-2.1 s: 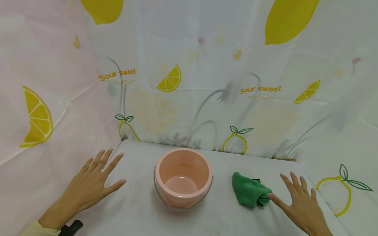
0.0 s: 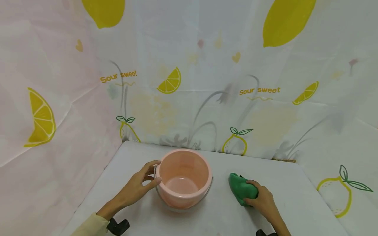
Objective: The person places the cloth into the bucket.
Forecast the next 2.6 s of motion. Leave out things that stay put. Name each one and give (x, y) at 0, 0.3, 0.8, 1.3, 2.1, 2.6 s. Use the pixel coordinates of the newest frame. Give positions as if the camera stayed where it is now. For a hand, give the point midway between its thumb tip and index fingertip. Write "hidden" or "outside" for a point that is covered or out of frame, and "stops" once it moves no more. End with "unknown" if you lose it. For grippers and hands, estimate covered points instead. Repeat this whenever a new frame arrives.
green cloth: (243, 189) (244, 185) (241, 174) (229, 167) (196, 168) (183, 175)
right hand: (243, 192) (244, 187) (240, 175) (228, 169) (197, 166) (184, 173)

